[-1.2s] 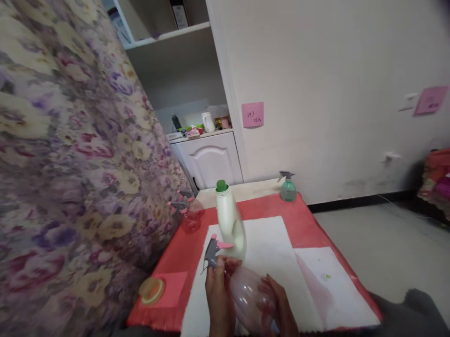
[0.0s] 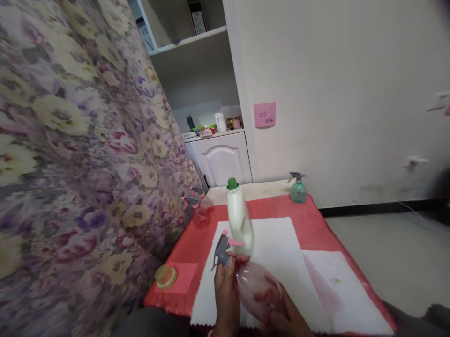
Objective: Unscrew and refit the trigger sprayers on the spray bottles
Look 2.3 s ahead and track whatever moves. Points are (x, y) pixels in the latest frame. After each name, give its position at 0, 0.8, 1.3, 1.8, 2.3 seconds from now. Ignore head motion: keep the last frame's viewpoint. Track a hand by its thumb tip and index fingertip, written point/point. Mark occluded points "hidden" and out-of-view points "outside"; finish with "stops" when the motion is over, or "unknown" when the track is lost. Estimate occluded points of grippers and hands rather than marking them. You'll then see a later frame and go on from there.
clear pink spray bottle: (256, 287) (256, 296) (263, 302) (259, 300) (259, 301)
left hand: (232, 258)/(238, 258) (238, 258)/(242, 258) (243, 262)/(248, 262) (243, 260)/(246, 259) (237, 262)/(245, 253)
right hand: (270, 306)/(264, 280) (274, 315)/(259, 292) (277, 288)/(254, 315) unknown

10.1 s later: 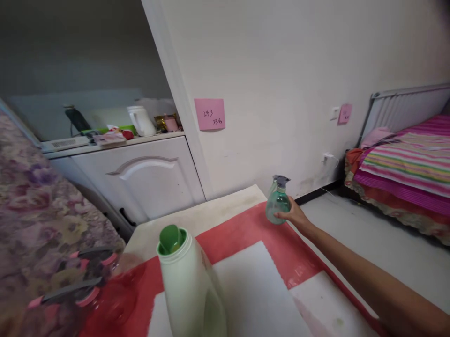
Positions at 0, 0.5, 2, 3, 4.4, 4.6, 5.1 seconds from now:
green spray bottle: (278, 207) outside outside outside outside outside outside
grey sprayer head with green trigger: (281, 182) (276, 290) outside outside outside outside outside
right hand: (274, 213)/(278, 197) outside/(291, 313) outside outside outside outside outside

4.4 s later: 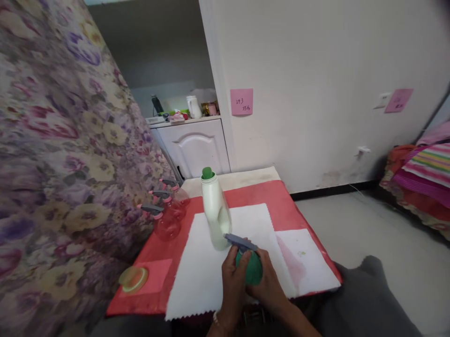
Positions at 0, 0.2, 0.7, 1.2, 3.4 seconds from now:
green spray bottle: (250, 268) (252, 268) (256, 270) (256, 270) (258, 274)
grey sprayer head with green trigger: (240, 243) (241, 242) (245, 243) (245, 241) (247, 258)
left hand: (249, 251)/(247, 241) (248, 251)/(247, 241) (253, 253)/(253, 243) (253, 251)/(253, 243) (247, 275)/(259, 252)
right hand: (244, 284)/(251, 248) (249, 286)/(251, 247) (253, 289)/(252, 246) (251, 289)/(252, 244) (249, 285)/(258, 248)

